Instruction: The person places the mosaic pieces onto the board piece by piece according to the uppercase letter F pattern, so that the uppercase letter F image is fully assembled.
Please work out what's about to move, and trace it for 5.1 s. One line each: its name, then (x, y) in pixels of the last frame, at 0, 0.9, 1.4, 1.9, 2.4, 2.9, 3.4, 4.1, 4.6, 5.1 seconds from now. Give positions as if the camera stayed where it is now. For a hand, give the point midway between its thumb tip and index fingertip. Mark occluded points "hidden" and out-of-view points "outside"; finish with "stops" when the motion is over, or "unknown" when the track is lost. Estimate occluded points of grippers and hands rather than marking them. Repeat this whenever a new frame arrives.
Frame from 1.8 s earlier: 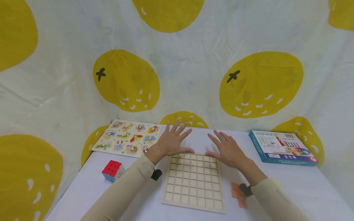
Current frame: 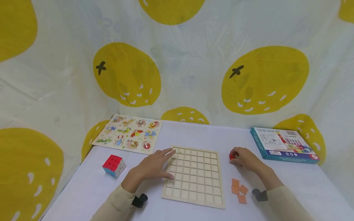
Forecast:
red square mosaic tile: (232, 157) (225, 147) (213, 147) (193, 152) (188, 155) stops
left hand: (179, 165) (174, 174) stops
right hand: (234, 161) (229, 148) (216, 150) (197, 153) (192, 157) (190, 158) (190, 159) (191, 158) (196, 156) (225, 152)

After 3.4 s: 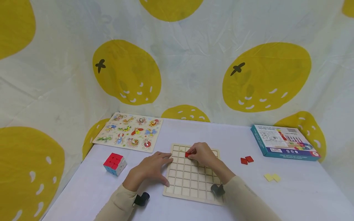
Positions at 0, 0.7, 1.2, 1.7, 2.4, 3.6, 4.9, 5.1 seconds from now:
red square mosaic tile: (244, 161) (244, 161) (244, 161) (244, 160) (244, 160) (244, 151) (203, 153) (199, 153)
right hand: (191, 157) (192, 156) (197, 154) (226, 150) (247, 162) (248, 153) (206, 153) (202, 154)

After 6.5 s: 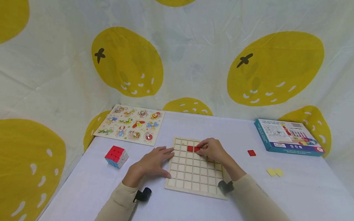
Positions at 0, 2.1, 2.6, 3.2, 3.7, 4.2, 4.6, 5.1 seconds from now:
red square mosaic tile: (252, 153) (252, 153) (251, 152) (254, 151) (248, 146) (239, 145) (228, 145) (214, 148)
right hand: (201, 151) (254, 154) (254, 156) (255, 155) (252, 148) (243, 147) (232, 148) (218, 150)

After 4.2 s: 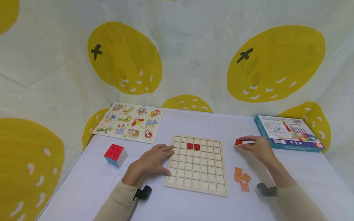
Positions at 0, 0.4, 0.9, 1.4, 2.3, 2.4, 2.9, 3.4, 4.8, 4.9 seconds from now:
red square mosaic tile: (239, 142) (228, 143) (214, 146) (204, 147) stops
right hand: (243, 144) (232, 145) (218, 147) (209, 148) (208, 149) (208, 149) (208, 150) (208, 150) (241, 169) (241, 170)

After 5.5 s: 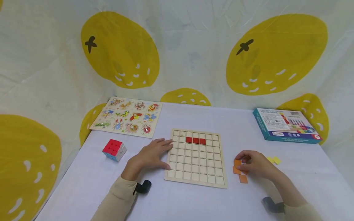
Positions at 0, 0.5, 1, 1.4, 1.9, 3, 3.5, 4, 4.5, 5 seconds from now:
orange square mosaic tile: (237, 163) (237, 153) (229, 145) (219, 143) (203, 144) (189, 146) stops
right hand: (240, 165) (238, 154) (230, 145) (221, 144) (206, 145) (193, 148) (192, 149) (192, 149) (193, 149) (200, 144)

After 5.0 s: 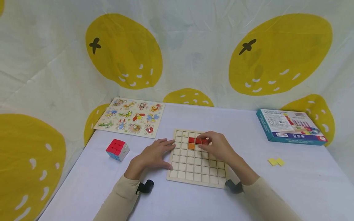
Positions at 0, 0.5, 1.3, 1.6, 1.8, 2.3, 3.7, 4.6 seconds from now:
orange square mosaic tile: (240, 171) (240, 171) (240, 171) (239, 171) (239, 170) (243, 158) (205, 150) (192, 152)
right hand: (202, 144) (233, 149) (244, 173) (244, 173) (243, 172) (246, 162) (209, 152) (196, 155)

